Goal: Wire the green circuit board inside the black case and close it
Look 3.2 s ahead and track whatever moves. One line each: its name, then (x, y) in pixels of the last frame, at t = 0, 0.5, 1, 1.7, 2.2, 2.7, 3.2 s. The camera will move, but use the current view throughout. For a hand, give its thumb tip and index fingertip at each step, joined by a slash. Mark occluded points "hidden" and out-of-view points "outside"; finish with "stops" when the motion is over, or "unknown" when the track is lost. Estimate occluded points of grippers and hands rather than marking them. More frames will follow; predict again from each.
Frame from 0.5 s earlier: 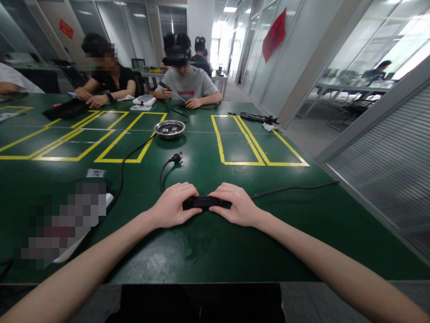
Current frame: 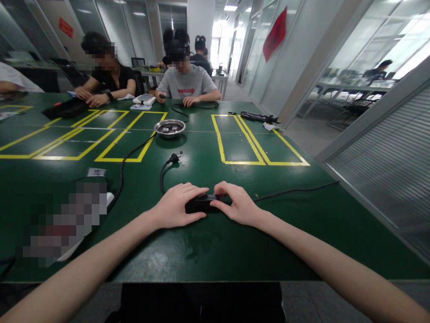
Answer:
black case lid: (204, 200) (211, 204) (208, 197) (212, 214) (259, 147) (277, 157) (285, 159)
black case base: (204, 207) (212, 211) (208, 202) (211, 219) (259, 151) (276, 160) (284, 162)
left hand: (203, 212)/(208, 194) (208, 211)/(214, 196) (207, 206)/(205, 197) (214, 223)/(208, 212) (204, 209)/(208, 206) (201, 205)/(200, 210) (201, 206)/(200, 211)
right hand: (210, 202)/(214, 199) (212, 194)/(215, 198) (210, 208)/(211, 198) (218, 223)/(218, 211) (263, 148)/(267, 154) (271, 159)/(276, 159) (280, 160)/(286, 158)

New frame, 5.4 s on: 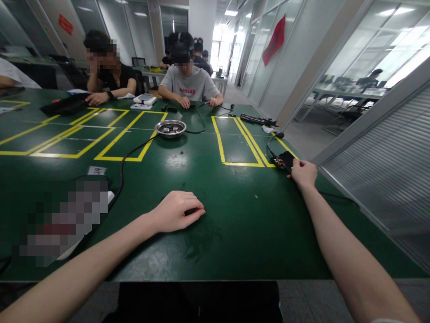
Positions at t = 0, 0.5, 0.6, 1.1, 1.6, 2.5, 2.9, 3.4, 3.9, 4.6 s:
green circuit board with attached power cord: (279, 162) (286, 160) (288, 159) (265, 165) (209, 214) (203, 202) (201, 198) (199, 197) (198, 213) (200, 206)
black case lid: (287, 158) hidden hidden hidden hidden (204, 186) stops
black case base: (279, 167) (280, 162) (281, 162) (259, 165) (211, 218) (205, 214) stops
left hand: (203, 211)/(201, 216) (203, 211)/(201, 216) (204, 211)/(201, 216) (204, 210)/(202, 215) (208, 224)/(210, 207) (199, 211)/(207, 190) (198, 205)/(202, 196) (184, 198)/(185, 198) (181, 215)/(179, 212) (184, 209)/(182, 208)
right hand: (292, 159)/(288, 164) (279, 162)/(286, 162) (280, 162)/(288, 160) (258, 169)/(261, 164) (212, 225)/(204, 214) (211, 205)/(210, 200) (210, 199)/(210, 198) (209, 198)/(210, 196) (212, 214)/(213, 217) (213, 208)/(215, 210)

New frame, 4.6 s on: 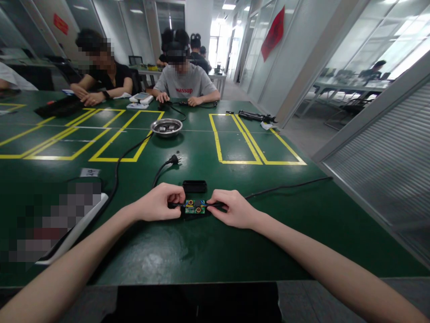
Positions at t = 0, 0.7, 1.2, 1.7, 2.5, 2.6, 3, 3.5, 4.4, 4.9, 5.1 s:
black case lid: (195, 187) (195, 187) (195, 187) (195, 187) (195, 187) (195, 187) (195, 190) (195, 190) (195, 191) (195, 202) (194, 201)
left hand: (179, 210)/(177, 209) (181, 207)/(179, 206) (181, 207)/(178, 206) (181, 208)/(180, 207) (181, 203)/(179, 209) (181, 201)/(182, 205) (187, 190)/(185, 190) (185, 192)/(181, 191) (185, 192)/(181, 191) (181, 196)/(182, 197) (182, 196)/(183, 199)
right hand: (209, 208)/(211, 210) (209, 203)/(209, 206) (207, 200)/(206, 202) (208, 205)/(209, 206) (213, 205)/(205, 206) (213, 202)/(205, 202) (210, 191)/(208, 191) (207, 192)/(208, 192) (208, 193)/(209, 193) (215, 197)/(210, 200) (211, 200)/(209, 201)

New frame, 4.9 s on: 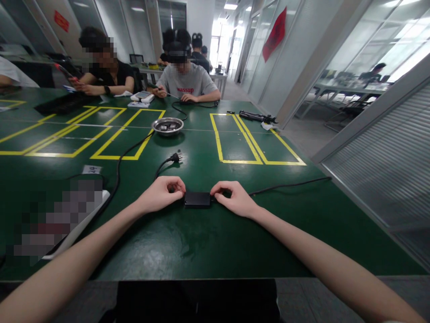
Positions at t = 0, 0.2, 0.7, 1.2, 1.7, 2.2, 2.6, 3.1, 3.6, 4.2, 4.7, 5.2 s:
black case lid: (198, 198) (197, 198) (198, 198) (197, 204) (198, 202) (198, 200) (197, 198) (195, 199) (202, 197) (204, 193) (205, 197) (208, 207)
black case base: (198, 206) (198, 206) (198, 205) (197, 211) (198, 207) (198, 206) (197, 204) (195, 203) (202, 203) (203, 199) (205, 202) (208, 214)
left hand: (182, 194)/(183, 195) (183, 193)/(184, 197) (193, 199)/(188, 199) (202, 217)/(184, 210) (203, 211)/(188, 207) (204, 210)/(193, 205) (202, 207)/(200, 198) (204, 206)/(200, 200) (204, 208)/(200, 196) (202, 206)/(205, 185) (203, 206)/(199, 193) (205, 214)/(201, 203)
right hand: (216, 196)/(211, 198) (211, 199)/(210, 199) (205, 206)/(205, 197) (203, 215)/(200, 201) (203, 212)/(199, 198) (205, 208)/(198, 198) (207, 205)/(198, 199) (207, 204)/(199, 204) (205, 206)/(203, 194) (208, 198)/(204, 189) (207, 205)/(203, 193) (212, 220)/(208, 203)

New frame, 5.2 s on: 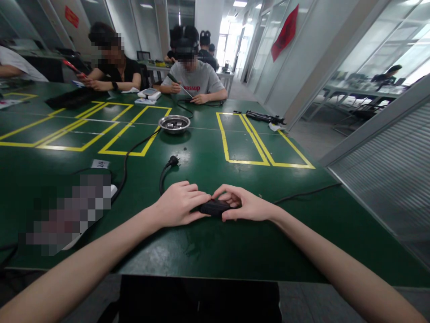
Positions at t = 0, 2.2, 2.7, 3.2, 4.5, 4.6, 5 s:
green circuit board with attached power cord: hidden (291, 163) (295, 162) (290, 162) (214, 203) (214, 204) (212, 206)
black case lid: (214, 206) (301, 163) hidden hidden (217, 188) (215, 188) (212, 186)
black case base: (214, 214) (289, 166) (289, 164) (280, 161) (216, 226) stops
left hand: (211, 213)/(207, 202) (205, 206)/(206, 206) (205, 206)/(205, 207) (205, 206)/(205, 207) (207, 222)/(214, 192) (207, 223)/(210, 199) (205, 222)/(207, 202)
right hand: (218, 219)/(214, 203) (303, 165)/(304, 162) (296, 157)/(302, 158) (283, 164)/(287, 161) (216, 209)/(210, 202) (215, 213)/(210, 204) (215, 212)/(209, 206)

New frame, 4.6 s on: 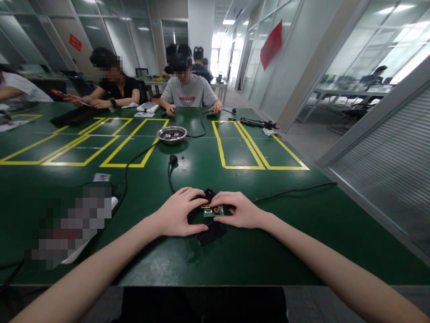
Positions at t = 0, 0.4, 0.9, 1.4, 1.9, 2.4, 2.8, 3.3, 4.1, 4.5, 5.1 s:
green circuit board with attached power cord: (213, 211) (211, 213) (208, 213) (207, 208) (208, 205) (206, 201) (208, 210) (207, 210) (206, 203) stops
black case base: (211, 232) (211, 232) (211, 232) (211, 232) (211, 232) (211, 232) (211, 232) (209, 216) (207, 209) stops
left hand: (207, 230)/(209, 206) (205, 229)/(207, 209) (202, 220)/(210, 210) (200, 220)/(202, 200) (203, 210)/(202, 199) (192, 200)/(192, 201) (195, 213)/(196, 216) (194, 212)/(195, 213) (193, 203)/(192, 210) (192, 191)/(192, 190) (195, 196)/(193, 197)
right hand: (214, 219)/(209, 211) (214, 218)/(208, 213) (210, 217)/(206, 214) (210, 212)/(204, 208) (210, 212)/(204, 204) (219, 200)/(219, 201) (220, 209)/(221, 212) (221, 210)/(218, 212) (220, 206)/(220, 208) (216, 194)/(213, 188) (217, 195)/(211, 189)

